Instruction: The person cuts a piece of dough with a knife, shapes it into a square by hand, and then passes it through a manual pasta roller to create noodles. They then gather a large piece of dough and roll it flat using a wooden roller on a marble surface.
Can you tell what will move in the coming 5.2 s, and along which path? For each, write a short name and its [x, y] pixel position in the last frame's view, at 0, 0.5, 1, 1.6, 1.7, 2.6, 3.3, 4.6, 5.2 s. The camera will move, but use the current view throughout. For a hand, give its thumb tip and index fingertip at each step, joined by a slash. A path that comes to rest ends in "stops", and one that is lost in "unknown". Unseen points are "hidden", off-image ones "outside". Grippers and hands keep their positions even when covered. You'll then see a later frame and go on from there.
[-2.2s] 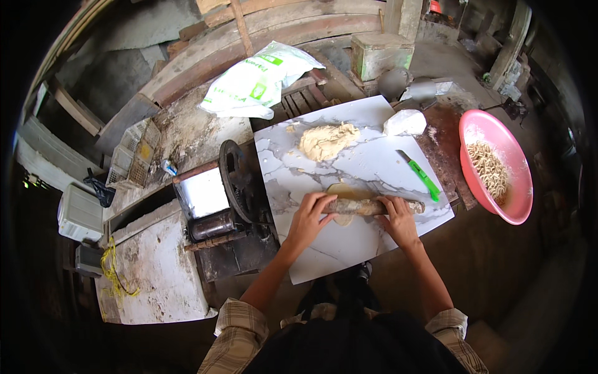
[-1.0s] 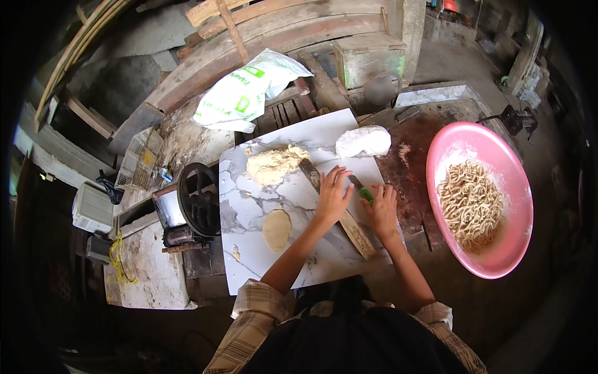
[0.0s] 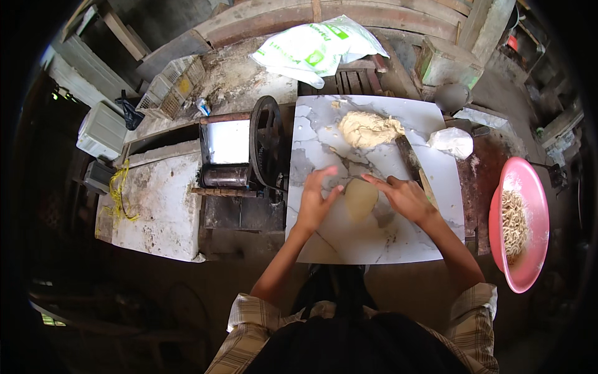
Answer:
green-handled knife: [392, 186] [394, 185] [396, 184] [412, 177] [399, 172] [389, 176] [395, 182] [374, 243] [404, 197]
left hand: [341, 189]/[334, 166] [351, 215]/[351, 190] [350, 212]/[351, 189] [354, 192]/[350, 177] [354, 184]/[350, 175] [359, 134]/[350, 126] [367, 187]/[375, 175] [369, 188]/[371, 182] [378, 192]/[379, 184]
right hand: [388, 193]/[367, 173] [383, 189]/[362, 177] [382, 188]/[365, 178] [414, 187]/[402, 164] [403, 181]/[398, 156] [374, 139]/[390, 135] [395, 193]/[405, 180] [369, 260]/[378, 231] [403, 211]/[411, 188]

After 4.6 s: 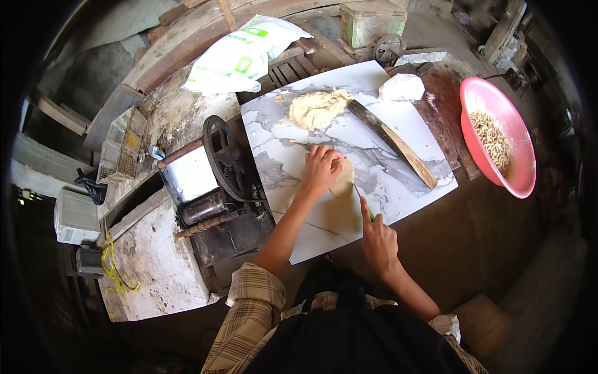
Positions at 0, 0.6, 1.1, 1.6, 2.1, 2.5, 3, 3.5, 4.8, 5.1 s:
green-handled knife: [369, 212] [378, 157] [368, 165] [368, 165] [370, 155] [341, 184] [336, 181] [339, 196] hidden hidden
left hand: [341, 163]/[340, 158] [351, 163]/[349, 156] [328, 120]/[326, 116] [310, 114]/[294, 109] [320, 178]/[315, 161] [325, 190]/[323, 168] [327, 189]/[324, 167] [324, 186]/[323, 167] [321, 127]/[318, 123] [313, 117]/[305, 113]
right hand: [371, 230]/[367, 199] [382, 171]/[381, 146] [330, 125]/[332, 121] [324, 117]/[333, 109] [372, 162]/[371, 151] [341, 187]/[346, 179] [336, 185]/[342, 177] [338, 201]/[345, 199] [331, 133]/[332, 128] [324, 115]/[333, 109]

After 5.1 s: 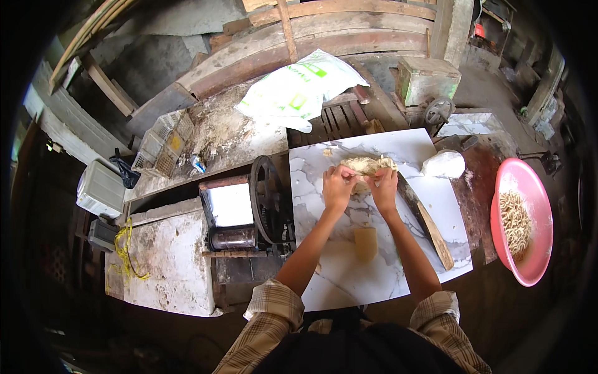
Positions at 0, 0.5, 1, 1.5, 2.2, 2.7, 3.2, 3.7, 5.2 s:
green-handled knife: hidden [397, 229] [396, 244] [399, 248] [405, 249] [416, 236] [402, 240] stops
left hand: [358, 178]/[351, 172] [378, 252]/[374, 228] [382, 281]/[369, 256] [381, 282]/[366, 261] [380, 282]/[365, 260] [368, 270]/[362, 255] [364, 256]/[362, 255] [364, 236]/[362, 230] [359, 236]/[360, 224]
right hand: [368, 177]/[377, 172] [394, 234]/[402, 219] [403, 244]/[393, 228] [396, 245]/[369, 243] [400, 245]/[376, 244] [415, 235]/[404, 220] [382, 248]/[380, 236] [374, 236]/[374, 230] [372, 234]/[375, 223]

